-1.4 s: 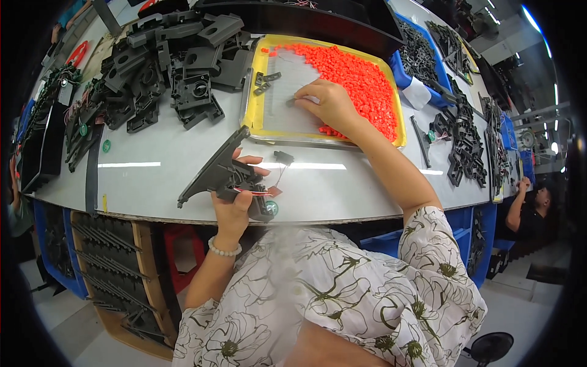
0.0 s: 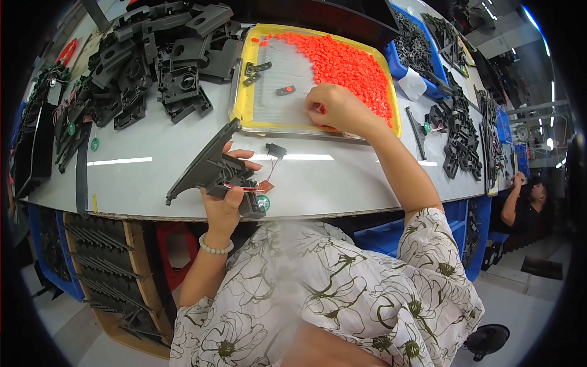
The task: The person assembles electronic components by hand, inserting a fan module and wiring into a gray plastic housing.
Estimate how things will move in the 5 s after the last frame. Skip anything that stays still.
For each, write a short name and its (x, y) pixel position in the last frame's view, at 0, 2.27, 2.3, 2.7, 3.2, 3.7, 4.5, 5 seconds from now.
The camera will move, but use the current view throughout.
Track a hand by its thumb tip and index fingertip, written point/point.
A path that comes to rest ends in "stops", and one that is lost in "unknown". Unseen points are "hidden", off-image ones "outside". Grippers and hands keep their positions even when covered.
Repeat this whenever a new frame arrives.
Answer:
gray plastic housing: (233, 178) hidden hidden (224, 182) (245, 174) (250, 172) stops
long gray plastic arm with wiring: (204, 161) hidden hidden (219, 194) (208, 182) (242, 187) (247, 178) (247, 179)
small gray button holder: (285, 90) (284, 91) (284, 92) (284, 105) (278, 169) hidden hidden hidden
right hand: (315, 113)/(312, 111) (295, 93)/(287, 86) (295, 94)/(287, 88) (297, 112)/(288, 106) (302, 179)/(292, 172) (302, 186)/(289, 176) (297, 183)/(290, 174) (298, 185)/(295, 178)

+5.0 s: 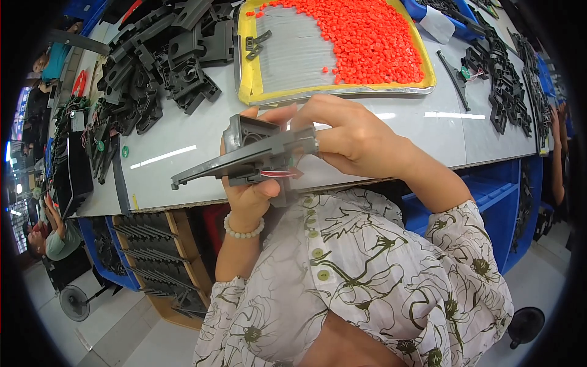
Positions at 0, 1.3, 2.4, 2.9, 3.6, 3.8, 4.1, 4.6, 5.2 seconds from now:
gray plastic housing: (254, 149) (251, 159) (233, 150) (233, 149) (244, 148) (245, 147) (247, 147) (246, 157) (249, 159)
long gray plastic arm with wiring: (248, 158) (213, 180) (184, 170) (189, 169) (214, 167) (217, 167) (222, 169) (217, 187) (231, 196)
small gray button holder: hidden (281, 153) (265, 138) (264, 137) hidden hidden hidden hidden hidden
left hand: (278, 195)/(253, 104) (262, 180)/(244, 113) (241, 153)/(220, 100) (246, 150)/(221, 104) (252, 153)/(242, 106) (255, 153)/(243, 105) (254, 157)/(245, 109) (249, 174)/(240, 109) (262, 182)/(243, 114)
right hand: (315, 155)/(307, 148) (309, 165)/(299, 154) (296, 176)/(285, 159) (301, 166)/(299, 141) (290, 148)/(300, 136) (292, 147)/(301, 135) (292, 146)/(303, 135) (291, 149)/(297, 134) (291, 152)/(280, 133)

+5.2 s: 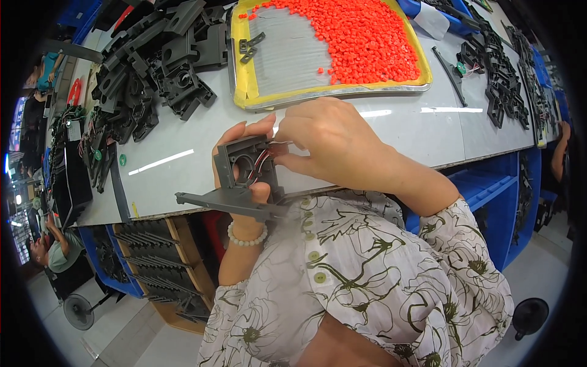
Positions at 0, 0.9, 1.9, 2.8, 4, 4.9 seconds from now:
gray plastic housing: (248, 165) (247, 157) (256, 152) (275, 165) (243, 161) (250, 161)
long gray plastic arm with wiring: (231, 203) (212, 178) (219, 158) (228, 155) (209, 184) (234, 196)
round green speaker: hidden hidden hidden (256, 150) (231, 159) (243, 163)
left hand: (261, 189)/(239, 119) (245, 169)/(243, 114) (247, 176)/(256, 111) (260, 149)/(273, 123) (239, 151)/(231, 120) (249, 152)/(226, 123)
right hand: (288, 155)/(277, 137) (299, 145)/(290, 128) (298, 200)/(280, 200) (279, 152)/(256, 118) (310, 158)/(304, 141) (285, 175)/(294, 174)

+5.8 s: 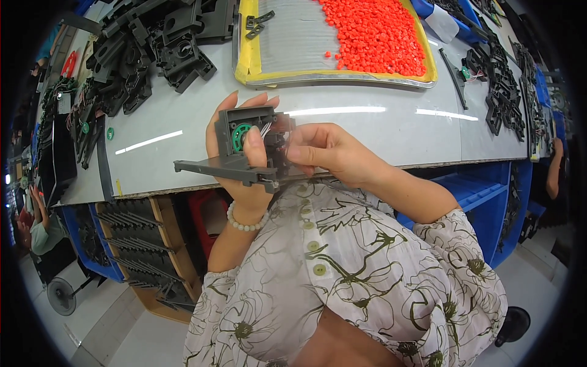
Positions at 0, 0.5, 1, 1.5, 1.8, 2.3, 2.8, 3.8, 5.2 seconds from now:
gray plastic housing: (251, 138) (253, 138) (255, 138) (256, 137) (255, 138) (246, 130) (257, 131) (263, 126) (261, 125)
long gray plastic arm with wiring: (227, 170) (228, 170) (229, 168) (229, 166) (226, 172) (207, 148) (235, 151) (229, 141) (207, 115)
round green speaker: (243, 138) (243, 138) (245, 137) (246, 136) (243, 138) (231, 127) (254, 129) (252, 123) (246, 116)
left hand: (252, 127)/(233, 94) (252, 127)/(233, 96) (253, 126)/(238, 95) (254, 126)/(244, 100) (251, 130)/(242, 101) (238, 116)/(233, 96) (261, 123)/(247, 99) (264, 114)/(251, 92) (247, 105)/(256, 89)
right hand: (285, 151)/(296, 159) (286, 150)/(297, 159) (288, 149)/(298, 159) (286, 149)/(285, 147) (286, 156)/(267, 140) (306, 132)/(297, 101) (298, 139)/(281, 129) (303, 135)/(286, 126) (493, 101)/(499, 97)

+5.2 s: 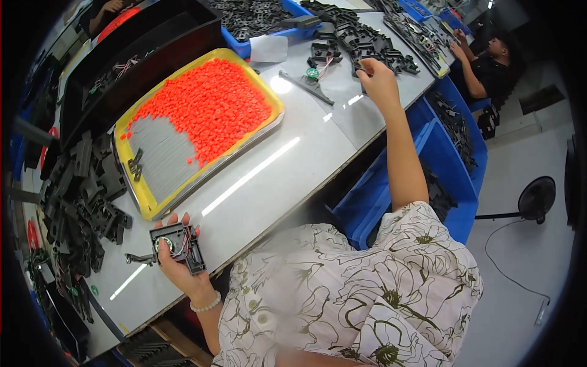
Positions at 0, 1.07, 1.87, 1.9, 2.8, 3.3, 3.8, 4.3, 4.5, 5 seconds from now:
gray plastic housing: (178, 245) (189, 256) (187, 253) (188, 252) stops
long gray plastic arm with wiring: (141, 259) (155, 266) (157, 261) (157, 261) (158, 260) (153, 254) (156, 249) (151, 250) (155, 244) (154, 246)
round green speaker: (164, 245) (174, 254) (172, 250) (172, 250) (175, 249) stops
gray plastic housing cover: (361, 72) (216, 209) (215, 208) (214, 206) (215, 224) (200, 258) stops
left hand: (159, 239)/(160, 220) (174, 251)/(172, 235) (172, 248)/(169, 230) (172, 248)/(168, 230) (176, 246)/(168, 227) (155, 258)/(169, 226) (152, 259)/(179, 224) (145, 262)/(173, 223) (148, 258)/(177, 222) (146, 258)/(176, 224)
right hand: (355, 72)/(361, 62) (223, 211)/(218, 179) (236, 205)/(213, 186) (237, 204)/(214, 186) (232, 215)/(212, 200) (191, 249)/(172, 242) (190, 245)/(177, 245) (192, 239)/(172, 235) (192, 237)/(173, 243) (197, 248)/(183, 251)

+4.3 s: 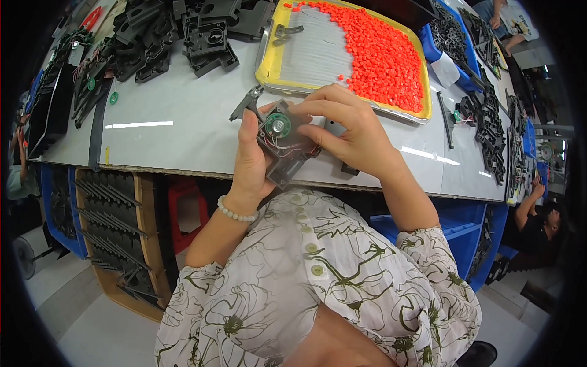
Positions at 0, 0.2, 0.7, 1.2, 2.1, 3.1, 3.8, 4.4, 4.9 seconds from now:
long gray plastic arm with wiring: (248, 104) (258, 103) (255, 103) (257, 105) (258, 102) (247, 96) (247, 110) (259, 117) (257, 124)
gray plastic housing cover: (341, 147) (341, 147) (341, 147) (341, 147) (341, 147) (341, 147) (360, 131) (309, 139) (308, 140)
left hand: (233, 108)/(292, 105) (240, 107)/(295, 107) (239, 105)/(293, 108) (245, 103)/(299, 106) (252, 106)/(292, 103) (235, 103)/(291, 96) (215, 115)/(285, 92) (228, 127)/(291, 95) (277, 155)/(287, 100)
right hand: (308, 133)/(296, 112) (308, 132)/(290, 119) (310, 145)/(296, 135) (294, 130)/(293, 125) (293, 131)/(289, 115) (319, 121)/(316, 92) (356, 143)/(367, 95) (304, 156)/(305, 100) (300, 162)/(300, 106)

